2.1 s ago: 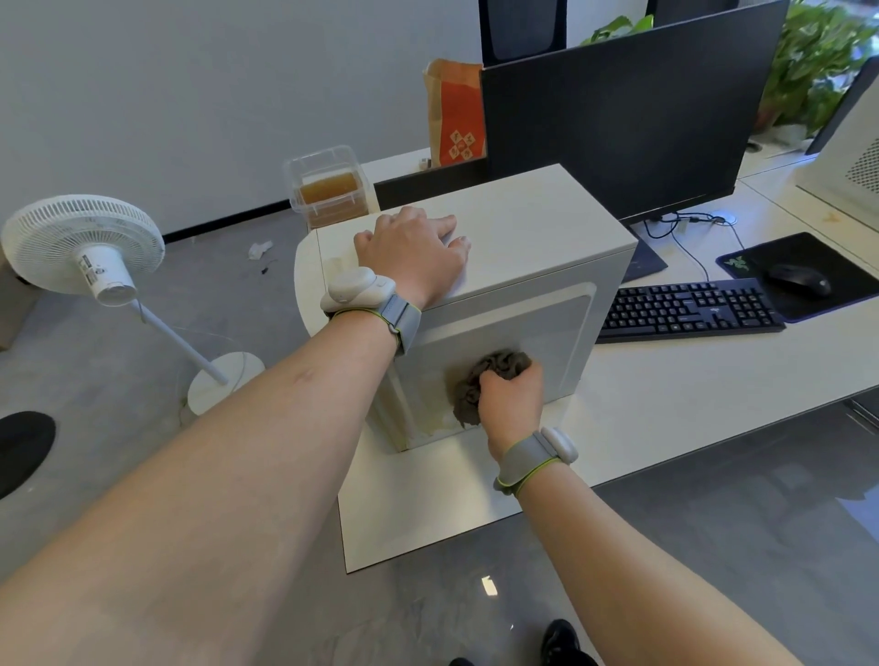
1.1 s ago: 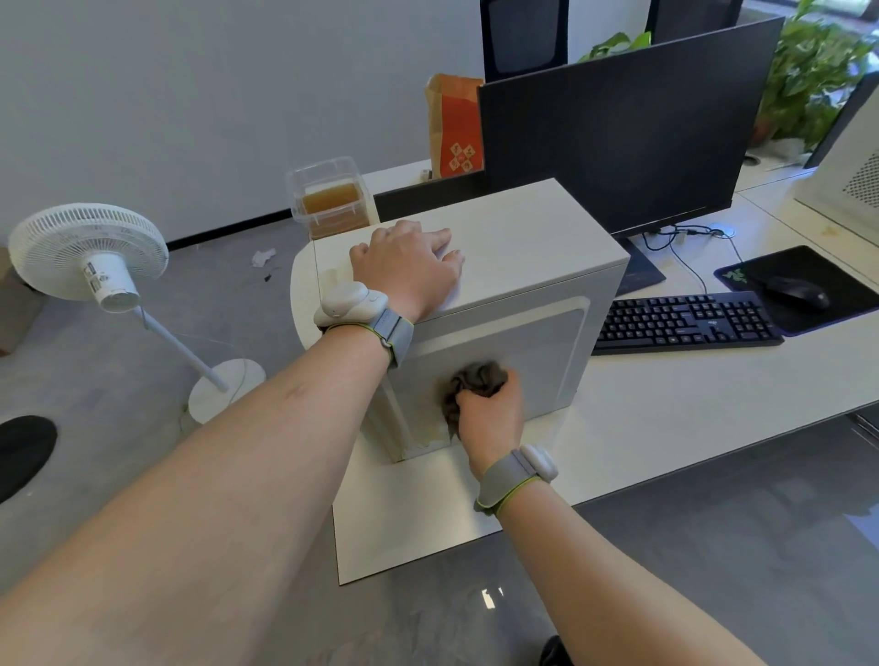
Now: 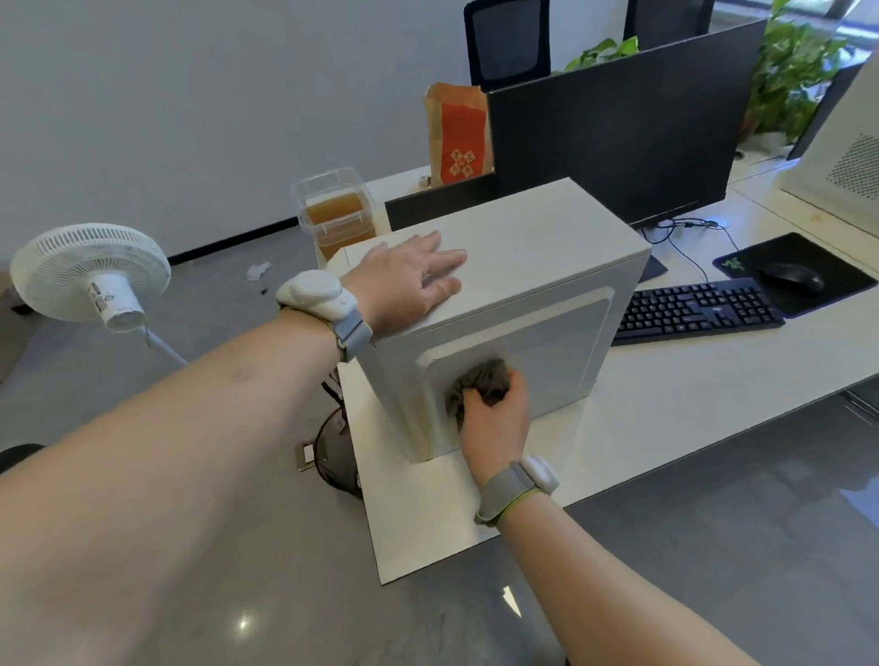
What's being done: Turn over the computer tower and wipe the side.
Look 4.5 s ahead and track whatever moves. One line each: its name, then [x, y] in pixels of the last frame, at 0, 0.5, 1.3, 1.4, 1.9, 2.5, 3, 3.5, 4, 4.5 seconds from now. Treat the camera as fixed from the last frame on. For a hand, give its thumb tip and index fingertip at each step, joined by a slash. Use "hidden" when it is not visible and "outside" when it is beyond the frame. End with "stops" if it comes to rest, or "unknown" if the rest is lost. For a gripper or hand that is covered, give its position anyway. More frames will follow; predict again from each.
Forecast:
dark gray rag: [477, 384] [414, 393] [430, 411] [445, 389] [465, 394] [437, 386] [464, 427] [470, 434] [486, 434] [441, 447]
right hand: [471, 389]/[491, 366] [412, 408]/[408, 378] [433, 427]/[431, 403] [441, 416]/[445, 387] [469, 405]/[474, 387] [436, 410]/[446, 367] [469, 432]/[477, 417] [470, 429]/[479, 425] [477, 429]/[479, 427] [462, 431]/[458, 428]

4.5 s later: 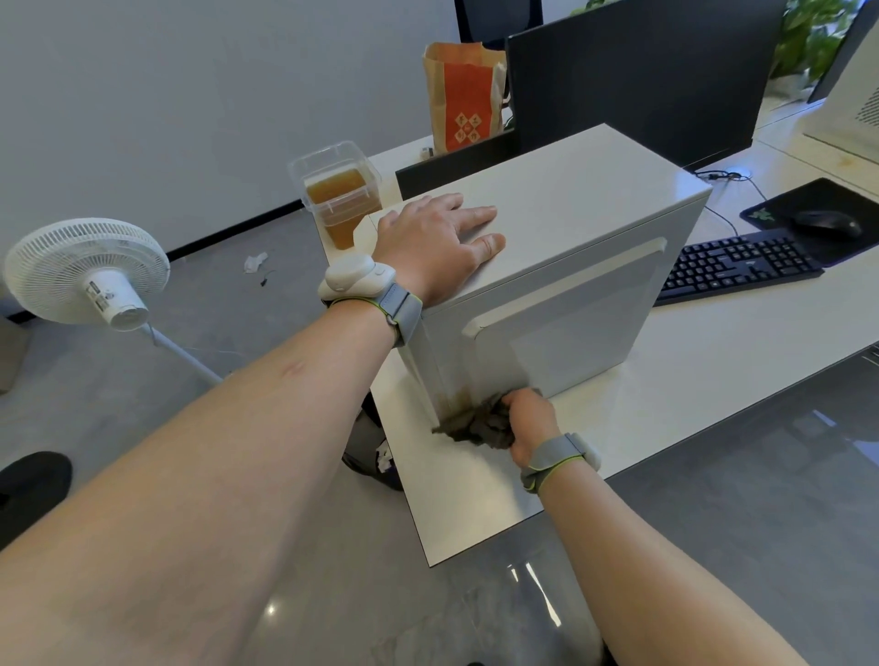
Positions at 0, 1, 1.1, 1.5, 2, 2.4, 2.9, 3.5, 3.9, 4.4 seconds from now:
dark gray rag: [482, 423] [485, 376] [463, 382] [456, 414] [467, 440] [452, 431] [449, 434] [455, 442] [524, 433] [483, 438]
right hand: [502, 405]/[498, 402] [481, 395]/[485, 368] [462, 405]/[460, 374] [458, 431]/[448, 415] [471, 432]/[468, 431] [458, 422]/[456, 418] [464, 415]/[459, 417] [463, 423]/[462, 428] [526, 431]/[539, 435] [474, 438]/[483, 438]

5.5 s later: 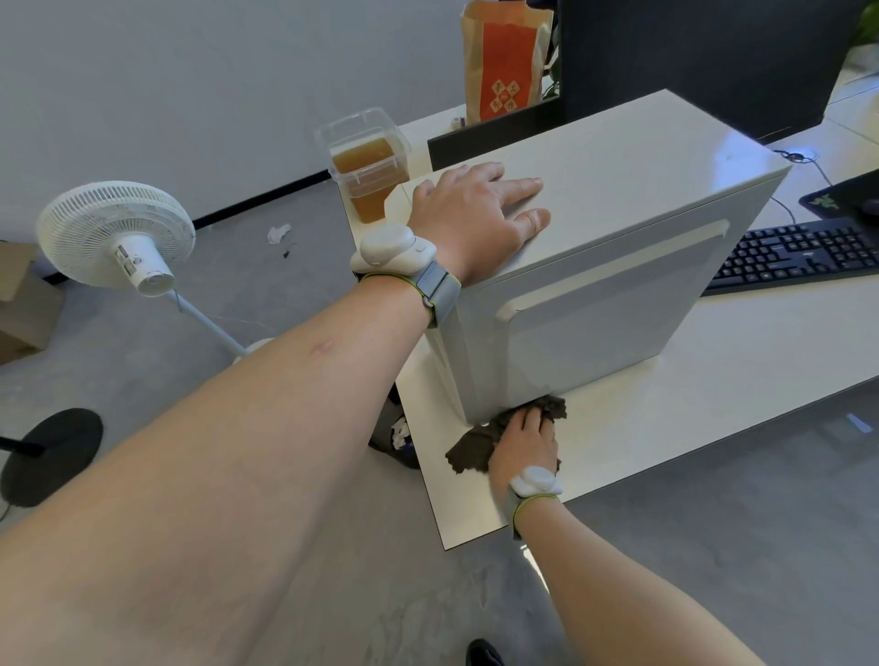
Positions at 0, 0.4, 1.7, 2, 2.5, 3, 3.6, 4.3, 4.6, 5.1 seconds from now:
white computer tower: [577, 254] [571, 256] [560, 258] [559, 264] [559, 261] [571, 262] [551, 268] [555, 274] [533, 285] [520, 302]
dark gray rag: [497, 435] [553, 414] [610, 208] [727, 245] [664, 334] [533, 300] [520, 253] [643, 252] [685, 224] [586, 162]
left hand: [541, 205]/[535, 177] [542, 206]/[535, 178] [541, 208]/[536, 180] [543, 206]/[538, 180] [541, 208]/[539, 181] [545, 210]/[499, 159] [468, 115]/[469, 161] [508, 205]/[464, 193] [534, 229]/[473, 216] [539, 257]/[455, 258]
right hand: [503, 442]/[527, 409] [575, 407]/[573, 413] [594, 223]/[625, 200] [706, 247]/[740, 232] [669, 313]/[673, 313] [478, 320]/[543, 285] [394, 238]/[406, 207] [534, 243]/[629, 221] [578, 233]/[667, 202] [580, 205]/[586, 154]

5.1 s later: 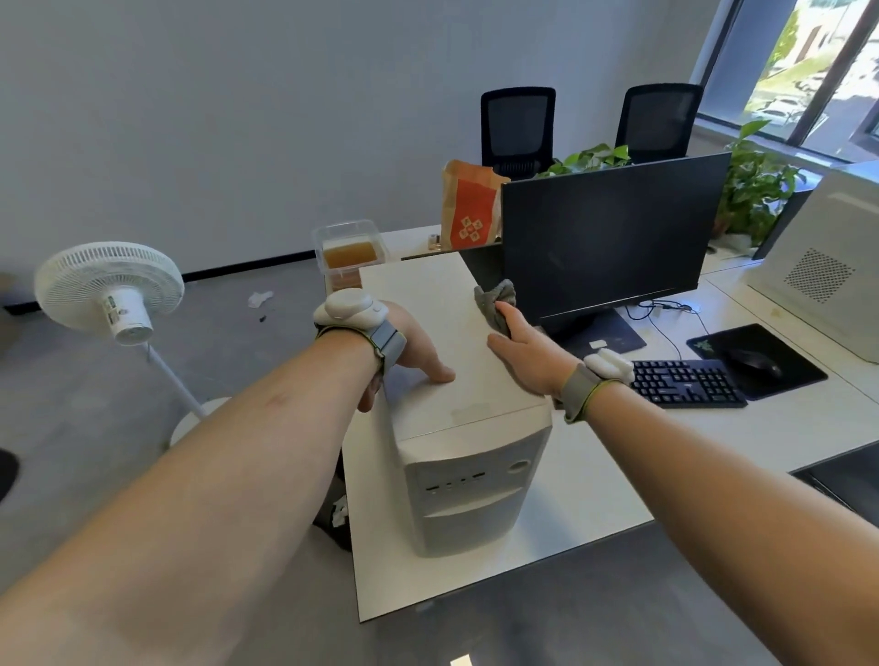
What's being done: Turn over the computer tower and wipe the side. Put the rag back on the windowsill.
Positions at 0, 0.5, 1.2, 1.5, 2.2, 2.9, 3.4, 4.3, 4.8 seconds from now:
dark gray rag: [497, 308] [549, 408] outside outside outside outside outside outside outside
left hand: [452, 371]/[394, 364] [484, 351]/[456, 350] outside outside outside outside outside outside outside
right hand: [489, 336]/[500, 301] [529, 357]/[539, 363] outside outside outside outside outside outside outside

